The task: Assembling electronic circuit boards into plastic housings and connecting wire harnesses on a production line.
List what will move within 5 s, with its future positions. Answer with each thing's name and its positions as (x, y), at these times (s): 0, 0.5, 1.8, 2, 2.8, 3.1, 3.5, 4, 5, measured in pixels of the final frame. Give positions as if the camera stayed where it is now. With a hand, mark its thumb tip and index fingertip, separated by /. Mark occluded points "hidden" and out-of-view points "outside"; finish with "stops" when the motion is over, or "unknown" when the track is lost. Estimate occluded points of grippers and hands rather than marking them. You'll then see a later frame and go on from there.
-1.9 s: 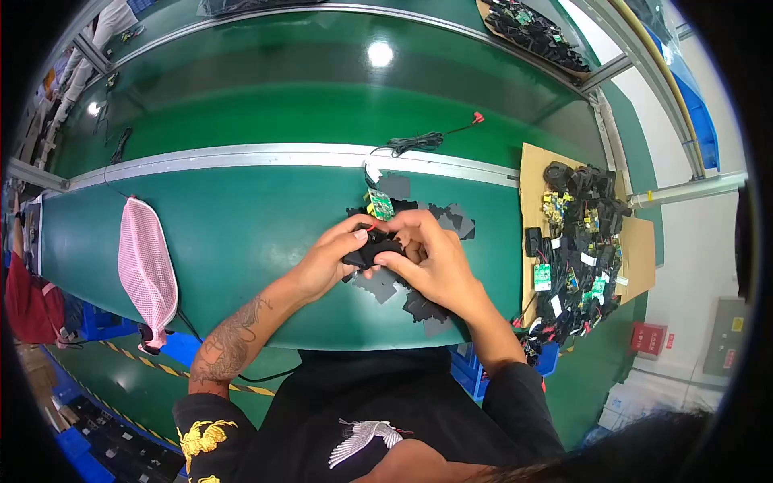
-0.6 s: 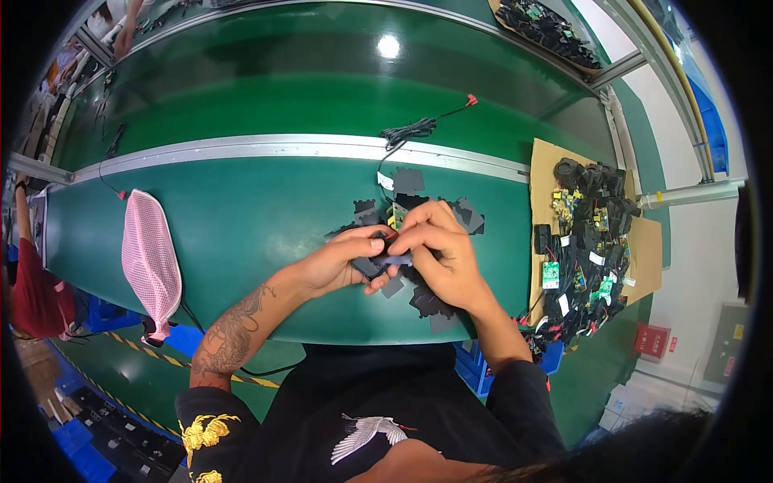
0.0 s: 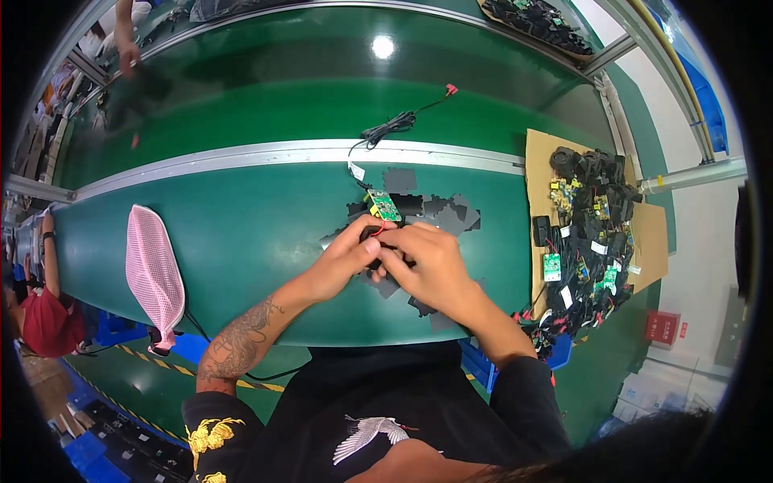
circuit board with black housing and cable: (383, 206) (396, 245) (377, 261) (360, 259) (352, 241) (355, 242) (357, 245) (360, 249) (359, 257)
left hand: (377, 239)/(394, 232) (377, 263)/(390, 265) (352, 239)/(362, 234) (344, 225)/(351, 213) (329, 219)/(336, 196) (336, 220)/(343, 198) (340, 223)/(345, 201) (354, 241)/(348, 207) (362, 249)/(351, 212)
right hand: (382, 251)/(382, 240) (409, 262)/(386, 219) (372, 277)/(379, 246) (353, 284)/(363, 242) (354, 264)/(357, 219) (353, 264)/(360, 225) (353, 264)/(361, 231) (360, 264)/(368, 235) (358, 274)/(364, 246)

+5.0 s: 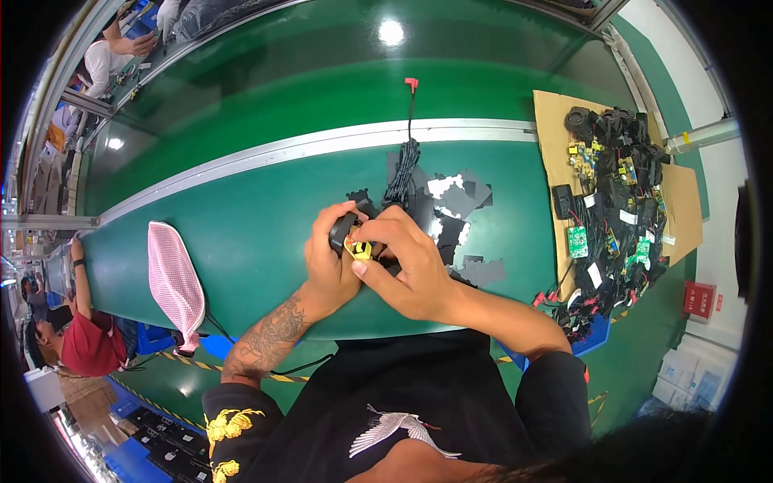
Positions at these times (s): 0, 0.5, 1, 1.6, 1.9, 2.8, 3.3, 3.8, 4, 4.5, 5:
circuit board with black housing and cable: (360, 246) (354, 250) (364, 249) (362, 244) (360, 240) (352, 229) (347, 233) (305, 56) (282, 31) (219, 46) (230, 47)
left hand: (366, 237)/(348, 201) (359, 234)/(336, 213) (364, 239)/(339, 214) (363, 240)/(337, 211) (360, 238)/(342, 209) (372, 264)/(348, 198) (367, 256)/(334, 192) (253, 56)/(268, 49) (275, 17)/(273, 34) (224, 38)/(215, 49) (267, 84)/(266, 69)
right hand: (359, 264)/(361, 235) (355, 275)/(356, 228) (354, 269)/(361, 237) (355, 266)/(368, 240) (359, 258)/(362, 239) (367, 246)/(368, 212) (360, 259)/(350, 212) (388, 239)/(386, 181) (384, 236)/(392, 180) (347, 261)/(337, 244) (413, 256)/(418, 246)

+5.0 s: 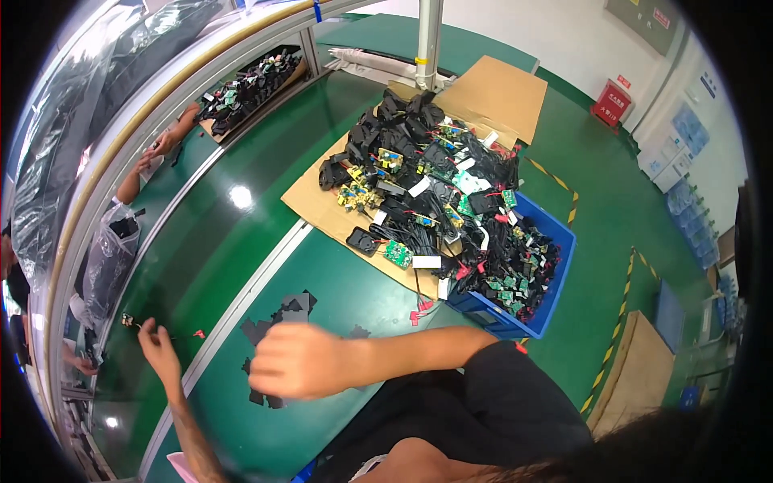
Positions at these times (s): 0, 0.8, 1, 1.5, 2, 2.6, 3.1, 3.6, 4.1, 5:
circuit board with black housing and cable: (508, 199) (499, 207) (507, 193) (609, 136) (606, 45) (215, 284) (200, 324) (199, 339) (196, 354) (217, 354)
left hand: (160, 331)/(153, 322) (226, 371)/(226, 364) (228, 372)/(228, 366) (228, 367)/(230, 362) (227, 370)/(229, 366) (237, 368)/(237, 365) (271, 348)/(250, 317) (223, 331)/(215, 314) (168, 369)/(201, 341) (254, 368)/(246, 348)
right hand: (278, 383)/(270, 377) (506, 216)/(495, 186) (508, 199)/(510, 180) (625, 123)/(611, 113) (669, 33)/outside (230, 226)/(224, 216) (202, 327)/(198, 311) (227, 356)/(197, 305) (245, 322)/(236, 302) (296, 353)/(282, 337)

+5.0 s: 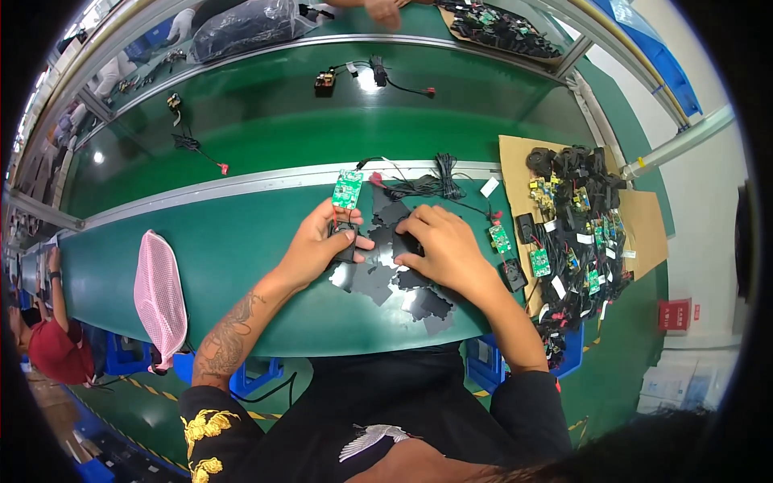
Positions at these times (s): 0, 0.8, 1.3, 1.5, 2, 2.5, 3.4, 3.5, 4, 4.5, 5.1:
circuit board with black housing and cable: (348, 190) (363, 199) (366, 204) (368, 203) (375, 217) (384, 234) (359, 241) stops
thin black insulating sheet: (408, 244) (354, 248) (353, 255) hidden hidden hidden hidden hidden hidden hidden hidden
left hand: (352, 232)/(359, 208) (348, 243)/(376, 222) (356, 241)/(380, 226) (359, 246)/(381, 228) (364, 255)/(378, 244) (356, 251)/(367, 252) (334, 227)/(342, 205) (338, 229)/(346, 206) (352, 238)/(357, 216) stops
right hand: (401, 255)/(405, 231) (363, 250)/(363, 241) (361, 262)/(367, 256) (361, 254)/(367, 246) (380, 244)/(364, 201) (389, 247)/(375, 226) (360, 259)/(358, 227) (353, 261)/(355, 233) stops

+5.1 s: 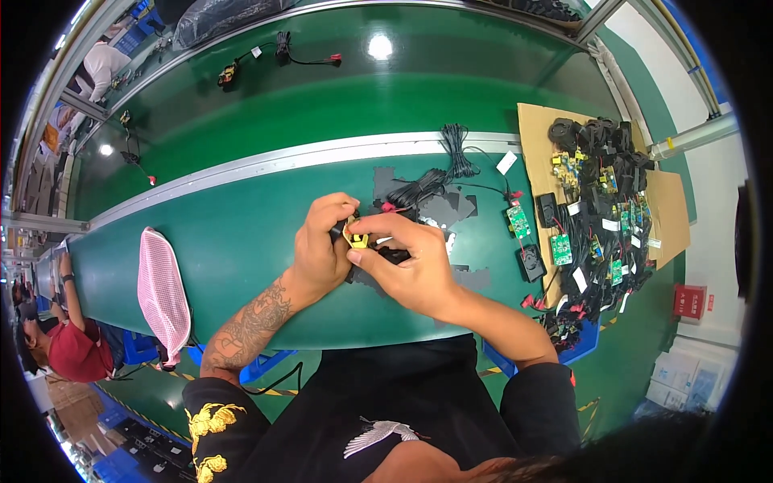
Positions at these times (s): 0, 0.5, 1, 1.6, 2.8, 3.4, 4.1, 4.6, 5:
circuit board with black housing and cable: (356, 237) (351, 248) (359, 235) (361, 221) (326, 204) (198, 57) (131, 72) (263, 44) (267, 49)
left hand: (348, 224)/(349, 206) (347, 228)/(338, 223) (345, 228)/(347, 213) (367, 251)/(355, 199) (331, 194)/(334, 176) (162, 43)/(194, 12) (134, 55)/(139, 56) (276, 35)/(263, 41) (261, 29)/(249, 35)
right hand: (356, 254)/(354, 227) (349, 268)/(347, 229) (355, 250)/(377, 212) (361, 239)/(360, 213) (392, 223)/(374, 173) (444, 157)/(457, 123) (448, 157)/(455, 147) (441, 162)/(447, 157) (445, 166)/(453, 158)

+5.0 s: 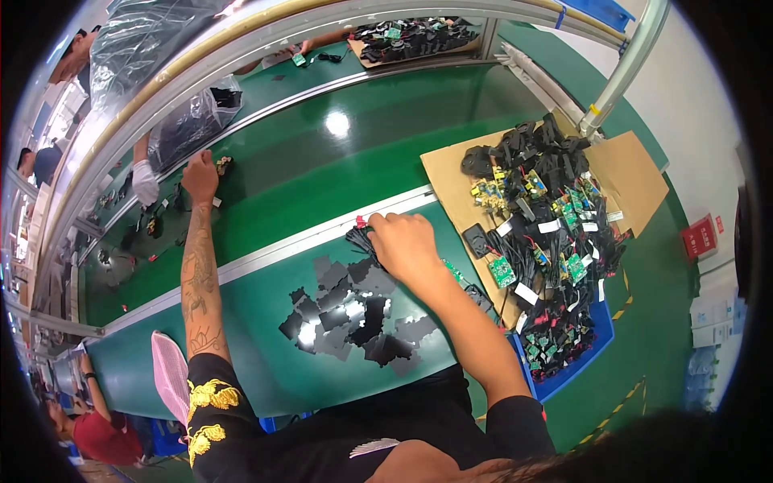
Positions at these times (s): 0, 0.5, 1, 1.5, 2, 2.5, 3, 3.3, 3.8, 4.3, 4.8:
circuit board with black housing and cable: (221, 167) (203, 180) stops
circuit board with black housing and cable: (454, 274) (446, 270) (339, 232) (231, 278) (251, 261) (261, 262) (287, 265) (294, 268) (277, 263) (294, 270) (297, 271)
thin black insulating sheet: hidden hidden hidden hidden (315, 325) (309, 305) (290, 310) (295, 311) (298, 305) (296, 314) (302, 312)
left hand: (211, 151)/(204, 156) (291, 290)/(294, 286) (312, 314)/(330, 302) (232, 273)/(267, 268) (247, 273)/(279, 270) (280, 307)/(284, 273) (285, 310)/(300, 278) (289, 306)/(308, 281) (295, 309)/(292, 276) (284, 312)/(310, 284) (297, 302)/(310, 290)
right hand: (372, 236)/(377, 226) (462, 279)/(477, 260) (332, 250)/(355, 227) (299, 294)/(301, 278) (324, 326)/(326, 317) (316, 302)/(317, 294) (303, 316)/(289, 303) (308, 313)/(299, 310) (307, 312)/(297, 287) (309, 306)/(302, 304) (320, 299)/(297, 291)

